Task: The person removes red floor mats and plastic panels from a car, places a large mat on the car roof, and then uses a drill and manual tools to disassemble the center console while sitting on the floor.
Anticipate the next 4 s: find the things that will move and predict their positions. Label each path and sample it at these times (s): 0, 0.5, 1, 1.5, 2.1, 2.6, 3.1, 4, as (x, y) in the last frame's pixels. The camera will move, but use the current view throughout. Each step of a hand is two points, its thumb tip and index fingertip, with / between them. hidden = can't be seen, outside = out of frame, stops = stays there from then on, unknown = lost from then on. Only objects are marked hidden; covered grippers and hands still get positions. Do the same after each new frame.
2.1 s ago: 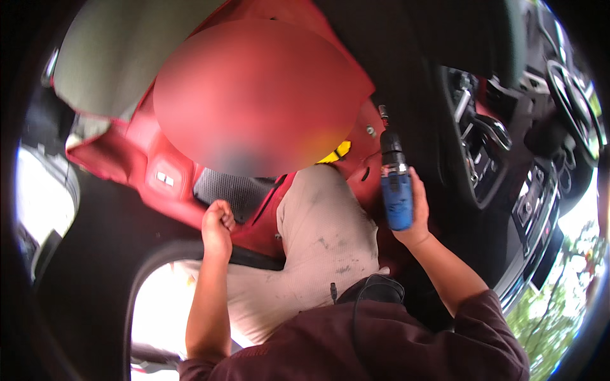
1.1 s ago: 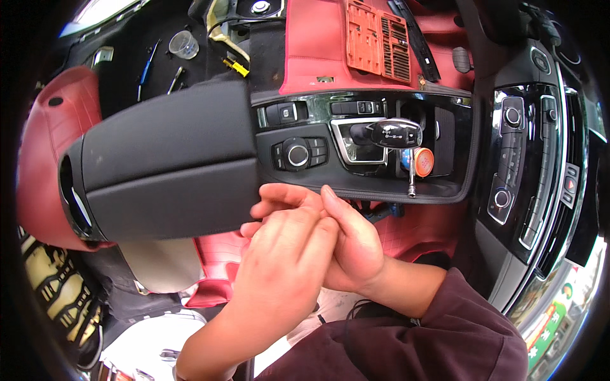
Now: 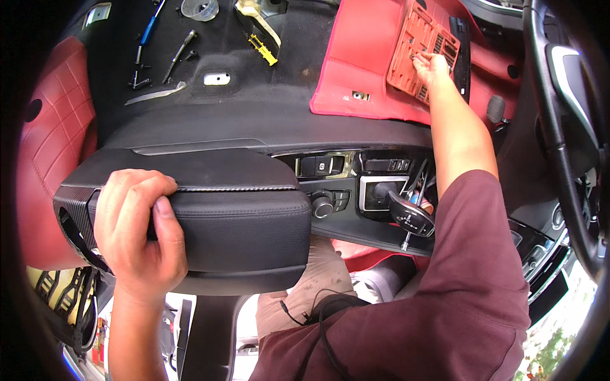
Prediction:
gray perforated speaker grille: (270, 248) (270, 248) (270, 248) (270, 248) (272, 247) (270, 263) (178, 278) hidden
left hand: (161, 201)/(165, 188) (161, 178)/(159, 174) (159, 180)/(157, 163) unknown
right hand: (424, 53)/(419, 52) (390, 26)/(387, 14) (322, 179)/(318, 157) (331, 161)/(330, 148) (350, 157)/(351, 132) (354, 150)/(356, 126) (347, 155)/(348, 135) (336, 157)/(340, 131)

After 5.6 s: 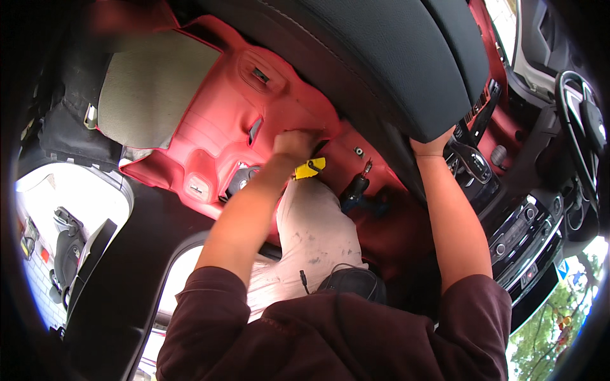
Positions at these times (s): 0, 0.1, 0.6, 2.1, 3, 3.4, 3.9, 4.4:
large red floor mat: (227, 112) (209, 123) (147, 172) (264, 271) (198, 328) outside outside outside
left hand: (321, 145)/(315, 139) (287, 164)/(285, 153) (155, 282)/(157, 278) (176, 348)/(174, 344) (176, 365)/(178, 366) outside (138, 301)/(139, 296) (127, 301)/(127, 296)
right hand: (416, 103)/(425, 88) (419, 102)/(424, 90) (422, 101)/(424, 91) (343, 364)/(330, 297) (302, 344)/(305, 328) outside outside outside

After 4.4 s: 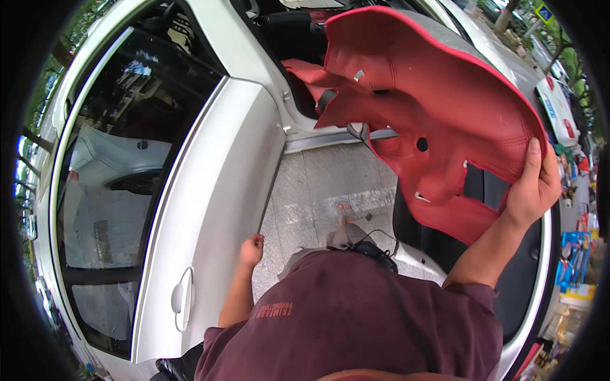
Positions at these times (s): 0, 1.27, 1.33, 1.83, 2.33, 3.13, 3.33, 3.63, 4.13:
large red floor mat: (424, 114) outside outside (215, 376) hidden (169, 367) (167, 376) (154, 363) (119, 333)
left hand: (261, 241)/(261, 240) (258, 362)/(253, 354) (261, 364)/(255, 355) outside/(226, 374) outside (151, 377)/(156, 378) outside (140, 376)/(142, 372) (104, 337)/(105, 333)

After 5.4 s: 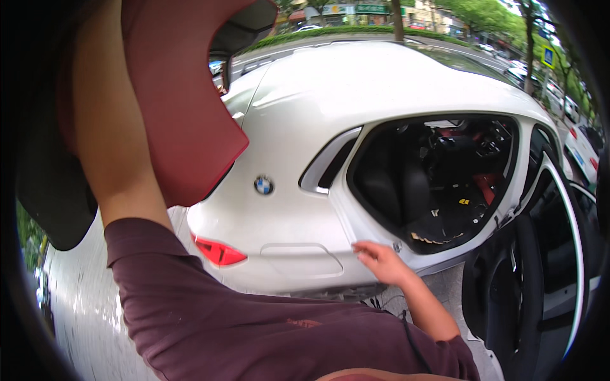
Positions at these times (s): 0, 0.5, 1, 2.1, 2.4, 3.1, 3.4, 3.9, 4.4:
large red floor mat: hidden (296, 58) (279, 58) (310, 40) (289, 54) (289, 54) (289, 54) hidden hidden
right hand: (361, 255)/(356, 245) (412, 315)/(411, 313) (390, 312)/(387, 316) (409, 366)/(408, 366) (436, 348)/(434, 349) (445, 339)/(444, 339) (459, 339)/(456, 340) (495, 284)/(496, 282) (493, 258)/(492, 256)

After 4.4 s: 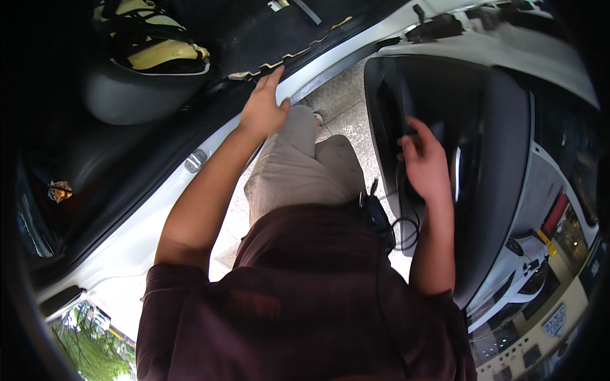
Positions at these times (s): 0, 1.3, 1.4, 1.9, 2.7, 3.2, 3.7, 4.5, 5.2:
left hand: (287, 99)/(280, 66) outside outside outside outside outside outside outside outside
right hand: (407, 138)/(407, 124) (328, 32)/(332, 29) (328, 33)/(332, 29) (329, 36)/(332, 31) outside outside (335, 57)/(339, 61) outside outside

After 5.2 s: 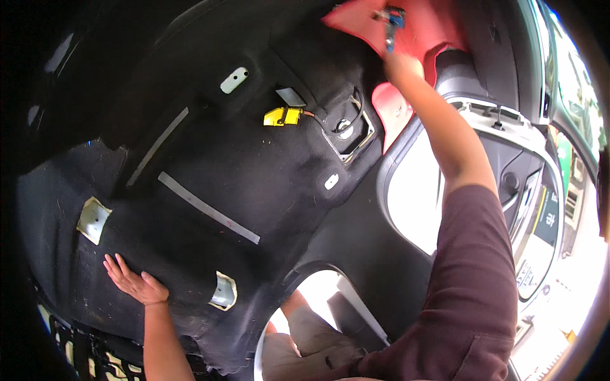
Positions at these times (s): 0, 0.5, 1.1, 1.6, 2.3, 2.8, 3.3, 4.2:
blue cordless drill: (392, 27) (392, 27) (392, 27) (392, 27) (392, 27) (311, 123) (268, 244) (320, 374)
smaller red floor mat: (400, 46) (417, 47) (405, 70) (287, 150) (216, 214) (216, 214) (210, 232) (254, 348)
left hand: (142, 271)/(115, 253) (142, 268)/(116, 252) (144, 261)/(118, 247) (140, 260)/(115, 247) (137, 264)/(116, 251) (134, 253)/(115, 241) (210, 290)/(194, 271) (264, 380)/(258, 374)
right hand: (390, 64)/(391, 66) (408, 81)/(417, 88) (373, 167)/(382, 168) (206, 272)/(211, 267) (308, 187)/(335, 179) (313, 155)/(330, 130) (246, 261)/(267, 237) (304, 373)/(312, 357)

